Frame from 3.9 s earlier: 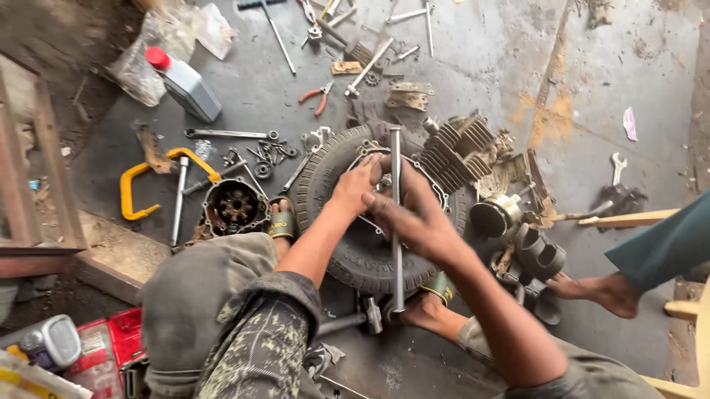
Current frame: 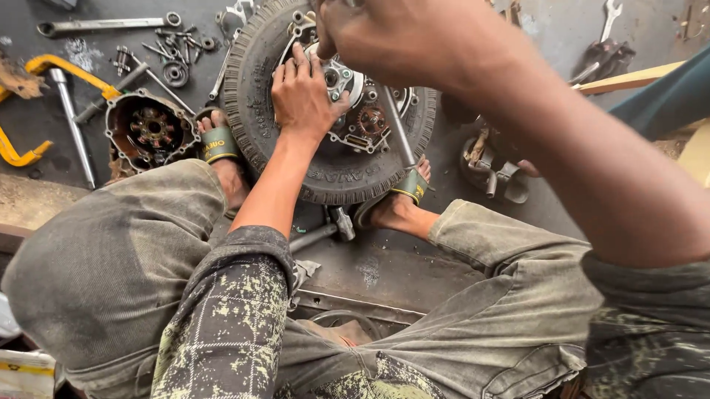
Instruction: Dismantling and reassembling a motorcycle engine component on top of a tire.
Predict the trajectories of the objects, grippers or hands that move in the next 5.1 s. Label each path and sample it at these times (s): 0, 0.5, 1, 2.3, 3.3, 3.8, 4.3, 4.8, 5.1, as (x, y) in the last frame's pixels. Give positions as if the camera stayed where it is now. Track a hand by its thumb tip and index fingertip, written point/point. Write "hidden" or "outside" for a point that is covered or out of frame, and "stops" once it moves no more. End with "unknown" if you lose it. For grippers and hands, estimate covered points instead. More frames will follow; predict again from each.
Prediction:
steel T-handle socket wrench: (383, 89) (268, 80) (272, 114) (321, 34) (410, 37) (379, 34) (357, 32) (343, 8) (335, 5)
left hand: (344, 95)/(310, 51) (343, 95)/(310, 53) (351, 83)/(329, 51) (345, 94)/(319, 47) (349, 99)/(321, 45) (342, 94)/(317, 58) (341, 94)/(320, 47) (351, 97)/(320, 43) (341, 90)/(319, 49)
right hand: (349, 25)/(360, 30) (312, 77)/(303, 56) (277, 66)/(286, 53) (310, 38)/(314, 45) (410, 52)/(374, 14) unknown

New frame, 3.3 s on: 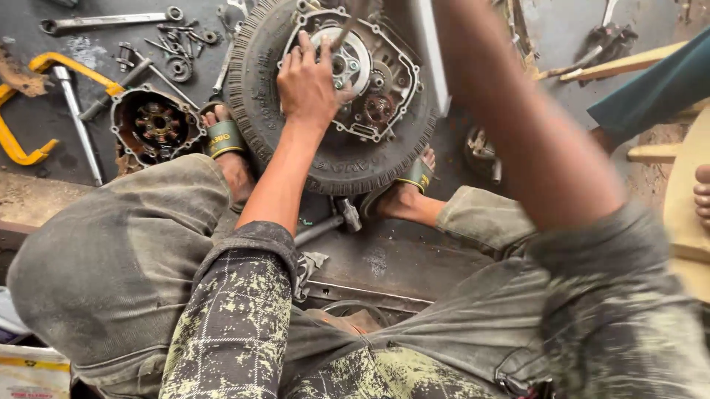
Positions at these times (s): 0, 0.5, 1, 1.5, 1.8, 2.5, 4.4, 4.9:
steel T-handle socket wrench: (419, 22) (385, 21) (362, 21) outside outside outside hidden hidden
left hand: (353, 92)/(323, 38) (346, 87)/(320, 51) (345, 87)/(322, 40) (355, 90)/(322, 35) (345, 84)/(321, 42) (357, 84)/(315, 38) (410, 9)/outside outside

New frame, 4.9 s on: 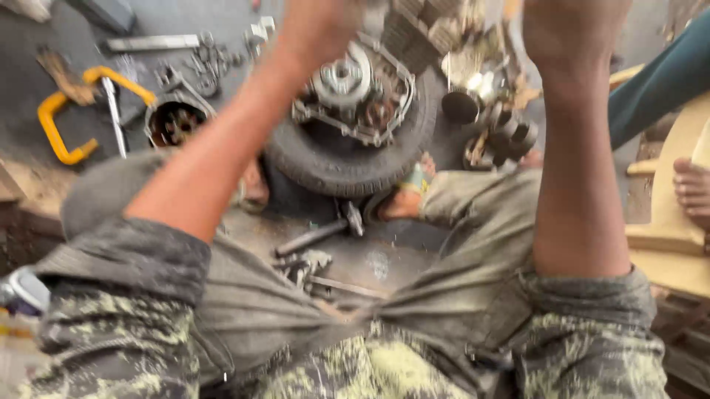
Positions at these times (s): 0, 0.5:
left hand: (365, 19)/(362, 16) (399, 7)/outside

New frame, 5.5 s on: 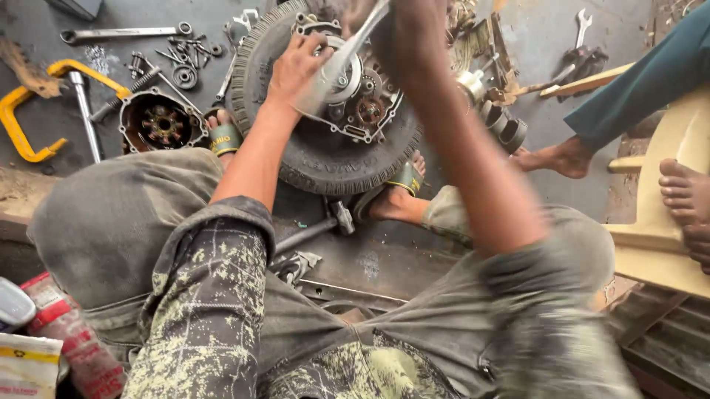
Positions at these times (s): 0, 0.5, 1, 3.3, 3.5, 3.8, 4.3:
steel T-handle socket wrench: (364, 31) (391, 14) hidden (361, 18) (411, 5) (435, 66) (397, 69)
right hand: outside outside/(374, 3) unknown

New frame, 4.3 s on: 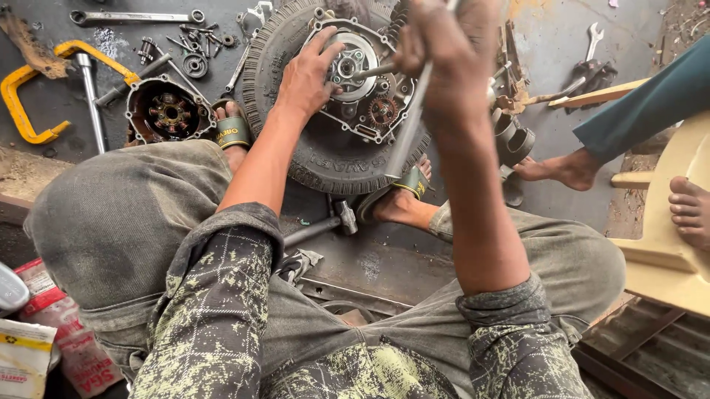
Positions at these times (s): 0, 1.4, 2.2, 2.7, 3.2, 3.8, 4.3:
steel T-handle socket wrench: (424, 73) (381, 90) (441, 50) (394, 44) (414, 62) (385, 74) (420, 76)
right hand: outside/(423, 13) (362, 43)/(356, 34) (437, 62)/(441, 16) (399, 23)/(383, 1) (410, 3)/outside (458, 21)/(413, 26) outside/(437, 24)

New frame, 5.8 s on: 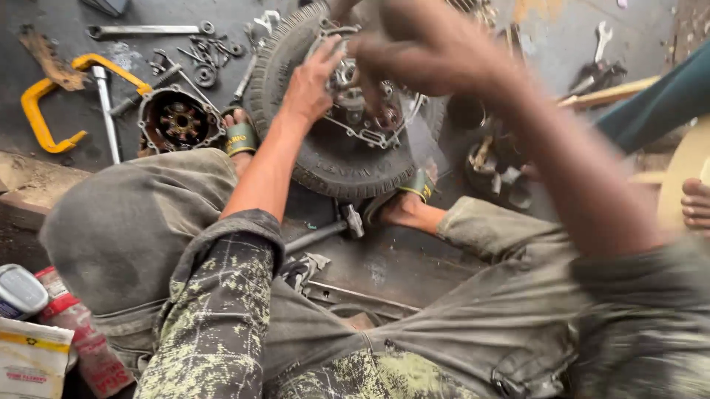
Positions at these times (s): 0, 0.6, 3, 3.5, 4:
steel T-handle socket wrench: hidden (356, 44) hidden (537, 51) hidden
left hand: (329, 90)/(341, 54) (335, 87)/(341, 49) (387, 53)/(402, 41) (393, 39)/(399, 30) (389, 21)/(382, 16)

